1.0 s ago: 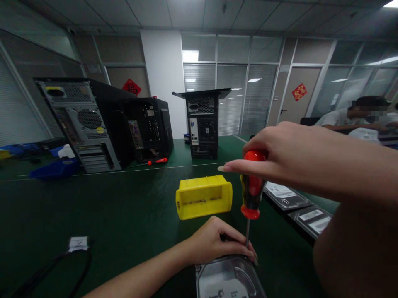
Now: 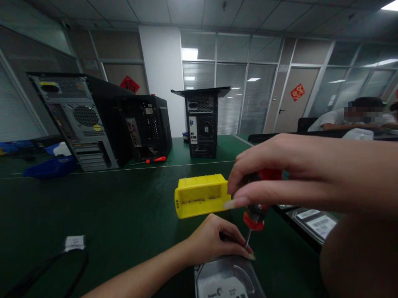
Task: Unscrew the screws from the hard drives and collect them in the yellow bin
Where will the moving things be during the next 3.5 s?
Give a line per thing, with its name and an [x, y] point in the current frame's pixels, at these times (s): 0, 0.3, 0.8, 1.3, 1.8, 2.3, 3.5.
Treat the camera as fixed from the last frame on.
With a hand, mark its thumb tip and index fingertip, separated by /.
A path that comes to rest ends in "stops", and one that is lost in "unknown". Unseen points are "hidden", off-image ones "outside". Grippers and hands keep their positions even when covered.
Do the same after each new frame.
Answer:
red and black screwdriver: [253, 204] [253, 206] [251, 195] [256, 208] [252, 206] [252, 204] [248, 203]
left hand: [253, 260]/[252, 255] [253, 257]/[249, 253] [252, 250]/[257, 245] [251, 247]/[260, 247] [252, 246]/[256, 246] [255, 251]/[251, 248] [254, 246]/[258, 240]

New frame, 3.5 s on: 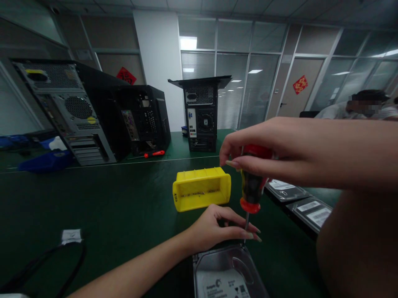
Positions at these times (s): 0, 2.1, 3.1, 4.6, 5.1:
red and black screwdriver: [251, 195] [253, 189] [255, 200] [256, 195] [259, 192]
right hand: [228, 167]/[229, 173] [247, 157]/[237, 154] [236, 170]/[223, 166] [252, 171]/[239, 164] [238, 152]/[242, 165]

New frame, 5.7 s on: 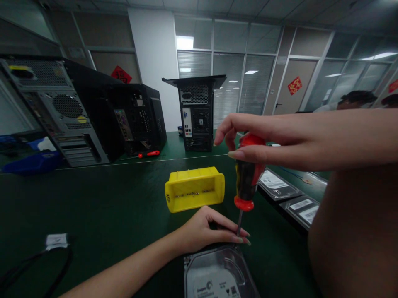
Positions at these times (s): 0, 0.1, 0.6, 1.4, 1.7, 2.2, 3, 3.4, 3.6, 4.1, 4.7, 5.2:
red and black screwdriver: [245, 192] [243, 191] [245, 194] [246, 195] [240, 190] [241, 196] [248, 195] [249, 202] [248, 203] [243, 198] [242, 197] [244, 193]
left hand: [243, 244]/[250, 236] [243, 243]/[249, 235] [243, 240]/[249, 237] [245, 244]/[252, 242] [246, 245]/[246, 241] [246, 247]/[244, 241] [245, 243]/[252, 243] [246, 244]/[251, 247] [244, 244]/[248, 246] [245, 245]/[244, 242] [245, 243]/[251, 247] [247, 246]/[247, 244]
right hand: [235, 155]/[220, 149] [238, 157]/[221, 150] [218, 162]/[222, 164] [218, 164]/[202, 153] [224, 158]/[201, 140] [219, 170]/[221, 166] [228, 158]/[216, 168] [223, 172]/[221, 167] [204, 166]/[230, 174] [219, 168]/[223, 163] [219, 163]/[222, 168] [223, 161]/[224, 164]

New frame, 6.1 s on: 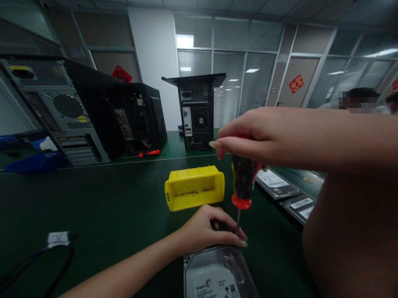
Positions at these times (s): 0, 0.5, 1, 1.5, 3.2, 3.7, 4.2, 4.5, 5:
red and black screwdriver: [243, 191] [247, 190] [245, 188] [245, 187] [321, 203] [305, 272] [306, 280] [282, 253] [271, 247]
silver hard drive with white label: [217, 277] [216, 277] [215, 275] [216, 275] [220, 290] stops
left hand: [247, 246]/[247, 241] [245, 249]/[248, 244] [243, 242]/[246, 242] [243, 241]/[244, 241] [214, 204]/[218, 205] [229, 222]/[231, 233] [199, 193]/[204, 194] [179, 163]/[185, 155] [183, 198]/[187, 165]
right hand: [213, 149]/[225, 162] [237, 158]/[216, 158] [237, 161]/[216, 153] [230, 155]/[207, 159] [271, 145]/[258, 149] [283, 209]/[268, 210] [274, 222]/[279, 214] [266, 248]/[265, 215] [260, 245]/[250, 224]

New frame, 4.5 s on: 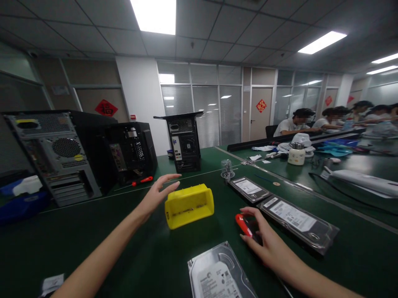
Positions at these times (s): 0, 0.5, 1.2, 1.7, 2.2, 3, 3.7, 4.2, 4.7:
red and black screwdriver: [255, 238] [247, 237] [238, 243] stops
left hand: [178, 185]/[180, 178] [183, 211]/[182, 186] [180, 222]/[186, 201] stops
right hand: [243, 235]/[241, 213] [240, 234]/[233, 223] [195, 222]/[193, 215] unknown

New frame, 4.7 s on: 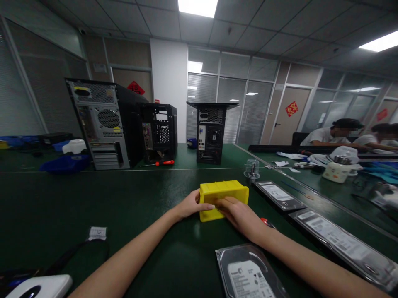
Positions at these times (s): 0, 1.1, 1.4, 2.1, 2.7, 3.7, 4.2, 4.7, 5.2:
silver hard drive with white label: [249, 278] [249, 278] [249, 278] [262, 284] [256, 285] [253, 279] stops
small metal screw: hidden [219, 208] [264, 240] [284, 284] [281, 282] hidden hidden hidden hidden
left hand: [216, 210]/[217, 191] [216, 208]/[217, 190] [202, 175]/[207, 168] outside/[272, 236] outside/[260, 235] outside/[258, 235] outside/[260, 237] stops
right hand: [218, 215]/[215, 206] [226, 210]/[221, 209] [272, 240]/[261, 240] [285, 290]/[284, 290] [283, 283]/[289, 291] unknown

